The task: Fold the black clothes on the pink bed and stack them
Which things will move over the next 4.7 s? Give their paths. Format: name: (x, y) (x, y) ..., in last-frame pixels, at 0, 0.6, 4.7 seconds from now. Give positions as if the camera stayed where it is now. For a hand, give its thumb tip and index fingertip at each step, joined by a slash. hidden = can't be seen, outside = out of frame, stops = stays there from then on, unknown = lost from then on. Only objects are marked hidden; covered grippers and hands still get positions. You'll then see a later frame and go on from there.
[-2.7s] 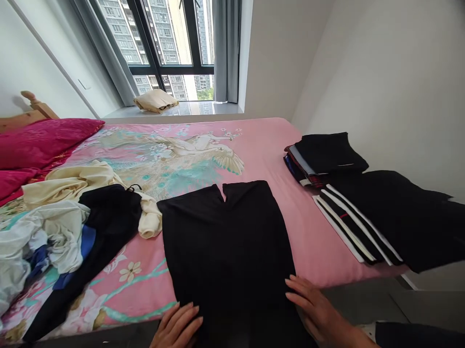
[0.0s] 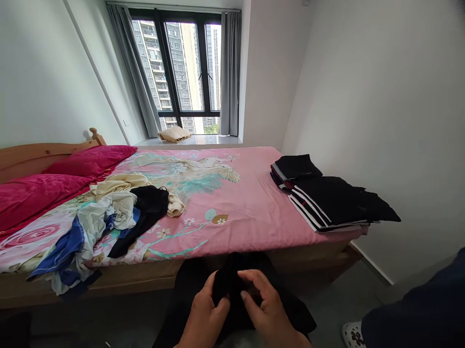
black skirt: (231, 280) (239, 292) (279, 218)
left hand: (225, 297)/(228, 273) (230, 295)/(232, 287) (200, 219)/(203, 214)
right hand: (245, 294)/(236, 277) (254, 284)/(255, 286) (346, 163)/(339, 139)

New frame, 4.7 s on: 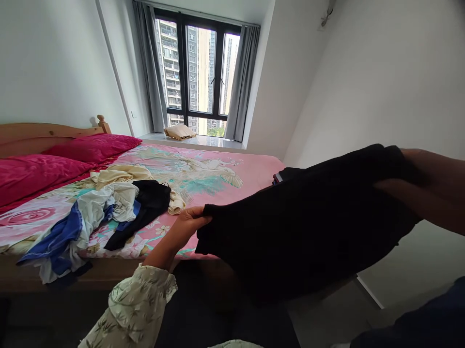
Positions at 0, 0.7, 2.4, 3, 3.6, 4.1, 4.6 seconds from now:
black skirt: (298, 227) (246, 173) (240, 224) (240, 223) (235, 218) (221, 218) (216, 213)
left hand: (213, 219)/(214, 214) (198, 178)/(203, 174) (213, 200)/(216, 199) (215, 199)/(217, 198) (264, 222)/(261, 214) unknown
right hand: (375, 182)/(364, 158) (289, 175)/(284, 167) (275, 221)/(279, 229) (276, 221)/(279, 229) (275, 216)/(273, 217) (233, 206)/(241, 199) (231, 210)/(229, 208)

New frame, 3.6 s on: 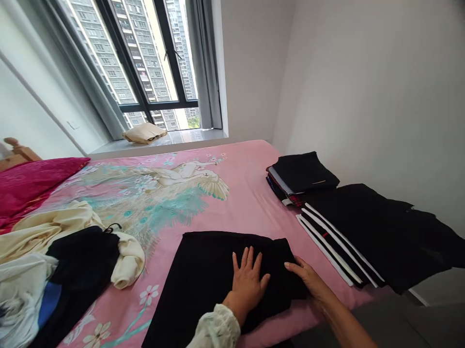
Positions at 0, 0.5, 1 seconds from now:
black skirt: (222, 280) (194, 300) (178, 305)
right hand: (286, 261)/(281, 256) (212, 268)/(226, 239) (208, 283)/(205, 272)

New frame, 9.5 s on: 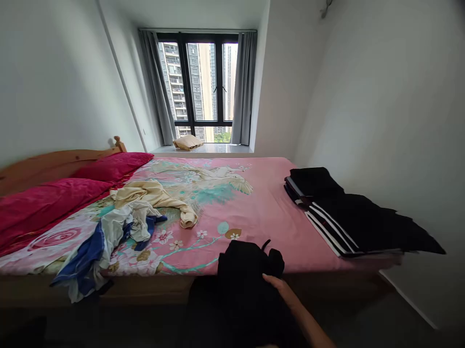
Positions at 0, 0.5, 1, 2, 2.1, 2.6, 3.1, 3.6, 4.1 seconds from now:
black drawstring shorts: (248, 285) (241, 321) (267, 319) (293, 329) (298, 336) outside outside (297, 309) (285, 338)
right hand: (263, 270)/(255, 273) outside (301, 336)/(289, 301) (329, 322)/(326, 328) outside (374, 345)/outside (335, 312)/(348, 326) outside/(311, 306) outside

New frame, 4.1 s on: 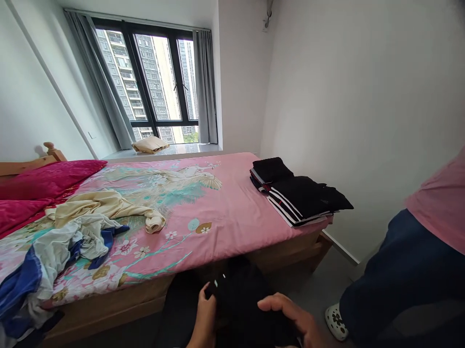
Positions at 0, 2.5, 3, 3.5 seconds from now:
black drawstring shorts: (240, 302) (257, 234) (293, 293) (210, 200)
right hand: (278, 347)/(261, 309) (315, 214)/(280, 207) (382, 332)/(303, 275) (261, 140)/(255, 138)

